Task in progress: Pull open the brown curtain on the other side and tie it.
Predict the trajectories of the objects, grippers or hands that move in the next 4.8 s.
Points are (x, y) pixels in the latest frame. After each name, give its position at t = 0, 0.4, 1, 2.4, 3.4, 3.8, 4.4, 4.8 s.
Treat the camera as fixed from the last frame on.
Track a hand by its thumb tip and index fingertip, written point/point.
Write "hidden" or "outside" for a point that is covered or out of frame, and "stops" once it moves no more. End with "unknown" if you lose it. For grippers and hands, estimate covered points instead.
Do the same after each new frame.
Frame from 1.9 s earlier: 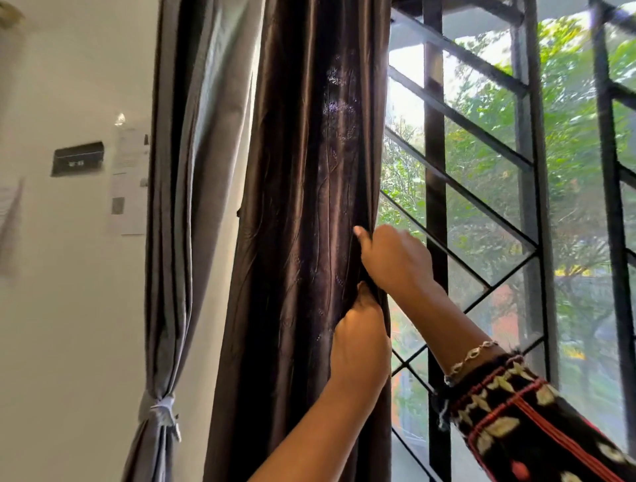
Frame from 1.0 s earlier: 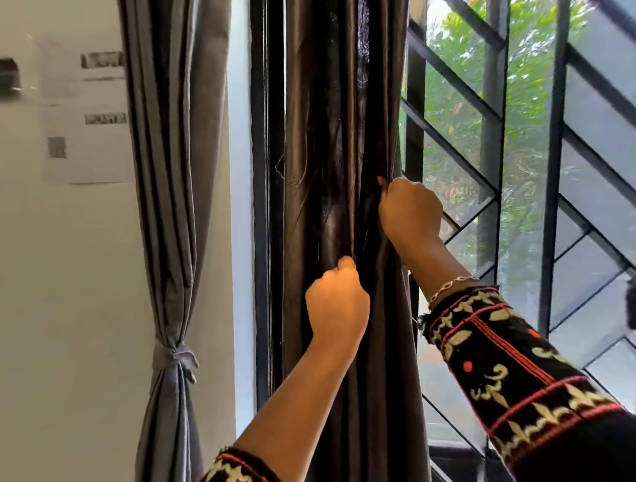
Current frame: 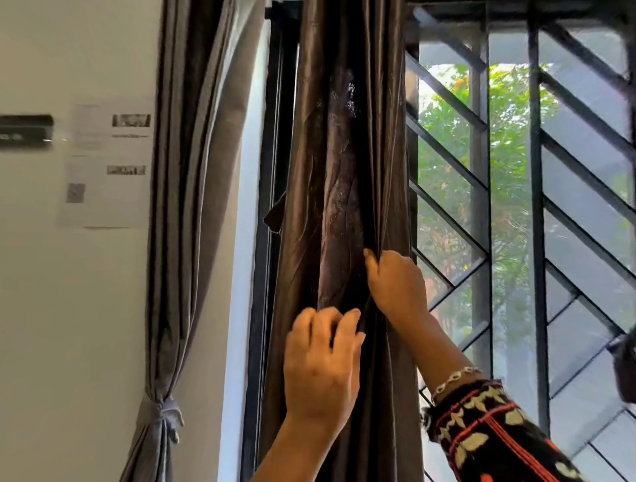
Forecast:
dark brown curtain: (348, 244) (356, 223) (368, 219) (380, 203) (352, 185) (350, 189) (340, 183) (342, 181)
brown fabric tieback with white tag: (275, 216) (275, 216) (275, 216) (369, 179) (314, 185) (316, 185) (312, 185) (313, 190)
left hand: (355, 330)/(344, 310) (321, 316)/(306, 272) (372, 317)/(365, 277) (368, 194)/(352, 170) (335, 191)/(340, 175) (337, 191)/(343, 180) (349, 192)/(353, 184) (351, 187)/(364, 192)
right hand: (366, 246)/(375, 268) (368, 243)/(372, 267) (360, 250)/(371, 276) (347, 260)/(345, 271) (353, 184)/(343, 191) (354, 201)/(364, 182) (361, 206)/(353, 198) (343, 212)/(341, 189)

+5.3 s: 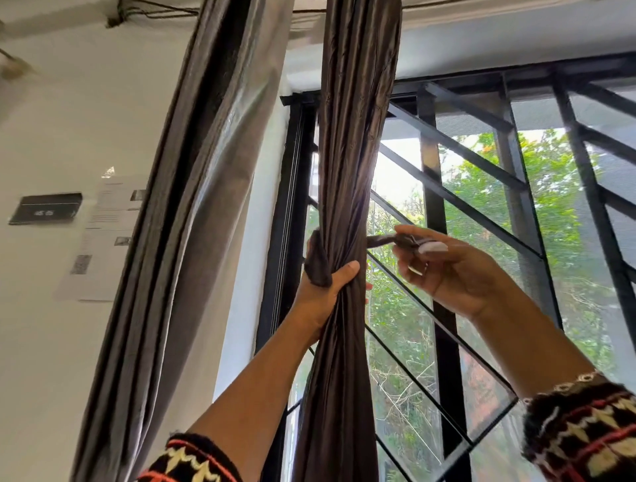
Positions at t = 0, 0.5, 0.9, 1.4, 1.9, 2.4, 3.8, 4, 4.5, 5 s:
dark brown curtain: (343, 253) (356, 255) (366, 271) (366, 271) (366, 271) (366, 271) (366, 271) (366, 271) (365, 198) (478, 190)
brown fabric tieback with white tag: (370, 241) (352, 236) (354, 238) (370, 233) (353, 225) (341, 236) (363, 245) (517, 249) stops
left hand: (359, 267)/(360, 258) (369, 285)/(350, 220) (363, 227)/(353, 203) (352, 225)/(369, 218) (339, 219)/(360, 216) (323, 226)/(340, 217) (350, 240)/(335, 243) (352, 181)/(341, 199) (403, 171)/(379, 134) (505, 133)/(482, 92)
right hand: (413, 257)/(396, 234) (346, 275)/(350, 215) (364, 274)/(355, 220) (409, 214)/(397, 207) (381, 224)/(361, 207) (358, 245)/(355, 256) (391, 265)/(404, 280) (395, 214)/(396, 238) (348, 86)/(362, 105) (477, 54)/(477, 50)

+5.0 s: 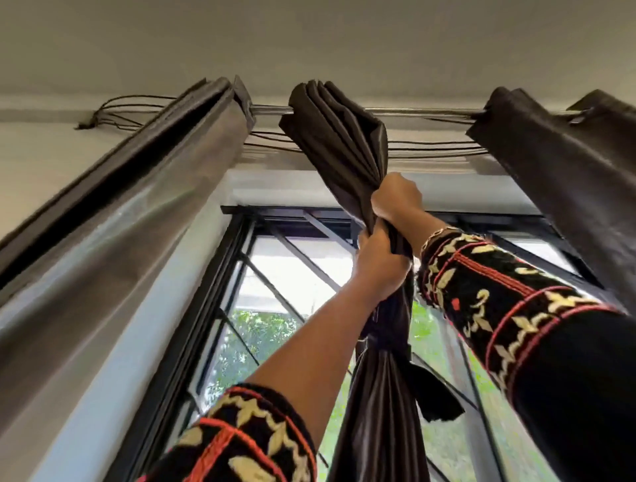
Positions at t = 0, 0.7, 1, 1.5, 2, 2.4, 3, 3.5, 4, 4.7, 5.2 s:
dark brown curtain: (388, 318) (502, 330) (470, 354) (514, 459) (587, 202) stops
dark brown curtain: (576, 179) (576, 179) (576, 179) (576, 179) (576, 179) (576, 179) (576, 179) outside (570, 320) outside outside
left hand: (412, 260)/(390, 220) (550, 290)/(498, 238) (506, 328)/(450, 261) outside/(450, 408) unknown
right hand: (385, 190)/(387, 188) (477, 212)/(478, 209) (456, 246)/(467, 248) (552, 425)/(560, 353) outside unknown

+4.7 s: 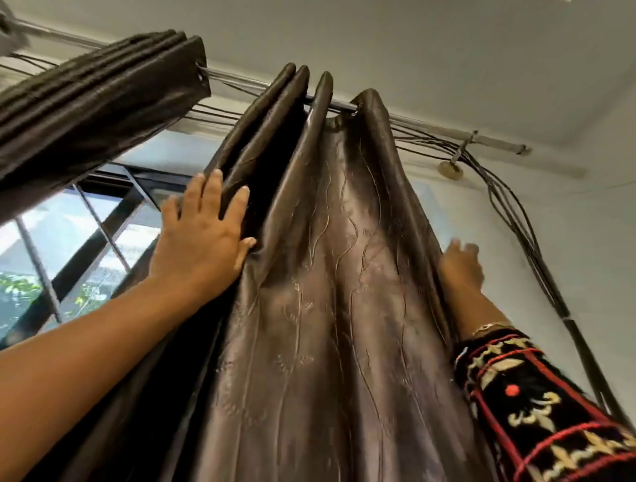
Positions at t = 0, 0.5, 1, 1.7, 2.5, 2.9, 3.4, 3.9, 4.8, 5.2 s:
dark brown curtain: (308, 298) (387, 292) (464, 294) (408, 313) (333, 291) (340, 287) (318, 282) (364, 300) (383, 282) (360, 274)
left hand: (256, 235)/(242, 185) (376, 241)/(335, 200) (459, 279)/(414, 231) (415, 270)/(392, 234) (191, 261)/(190, 299) (208, 218)/(181, 231) (150, 260)/(156, 265) (197, 260)/(195, 282) (238, 279)/(237, 306) (236, 274)/(237, 304)
right hand: (442, 250)/(449, 259) (485, 244)/(468, 218) unknown

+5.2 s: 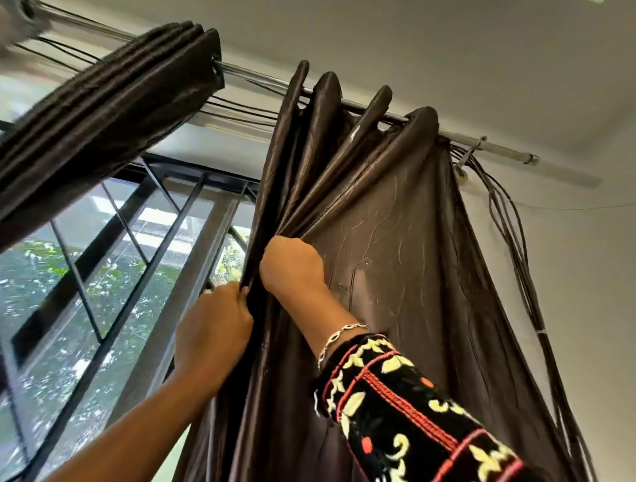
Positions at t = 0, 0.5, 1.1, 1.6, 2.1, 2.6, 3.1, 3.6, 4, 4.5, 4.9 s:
dark brown curtain: (348, 288) (360, 298) (325, 283) (203, 270) (282, 281) (368, 312) (320, 454) outside (289, 467) outside outside
left hand: (240, 281)/(239, 309) (240, 289)/(235, 316) (217, 281)/(211, 307) (163, 264)/(172, 245) (256, 301)/(257, 258) (359, 336)/(371, 290) (298, 464)/(299, 389) outside outside outside outside
right hand: (276, 253)/(278, 257) (455, 253)/(475, 246) (377, 253)/(378, 250) (185, 193)/(189, 194) (307, 254)/(315, 237) (382, 315)/(384, 291) (335, 430)/(337, 432) outside outside outside outside

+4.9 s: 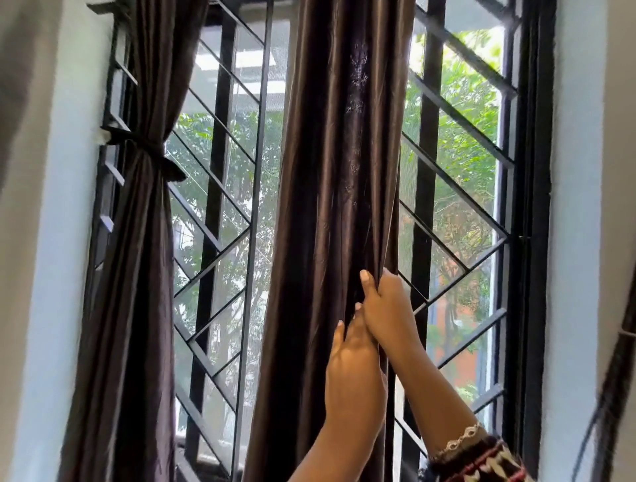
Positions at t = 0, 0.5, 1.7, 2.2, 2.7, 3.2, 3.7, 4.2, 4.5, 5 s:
dark brown curtain: (336, 238) (333, 257) (332, 270) (333, 276) (333, 271) (339, 274) (345, 270) (336, 272) (340, 270) (329, 273)
brown fabric tieback: (271, 310) (271, 310) (271, 310) (271, 310) (271, 310) (266, 307) (267, 298) (259, 315) (262, 317) (266, 320)
left hand: (366, 338)/(369, 306) (330, 330)/(310, 295) (310, 328)/(292, 295) (322, 347)/(316, 296) (329, 339)/(313, 310) (303, 299)/(296, 302) (297, 291)/(334, 297) (305, 297)/(314, 294) (301, 298)/(312, 294) (307, 298)/(320, 295)
right hand: (359, 268)/(354, 287) (368, 272)/(363, 289) (349, 277)/(345, 283) (343, 270)/(330, 279) (337, 295)/(329, 296) (344, 296)/(334, 296) (329, 319)/(328, 294) (317, 349)/(325, 305) (360, 296)/(372, 275) (340, 317)/(348, 294)

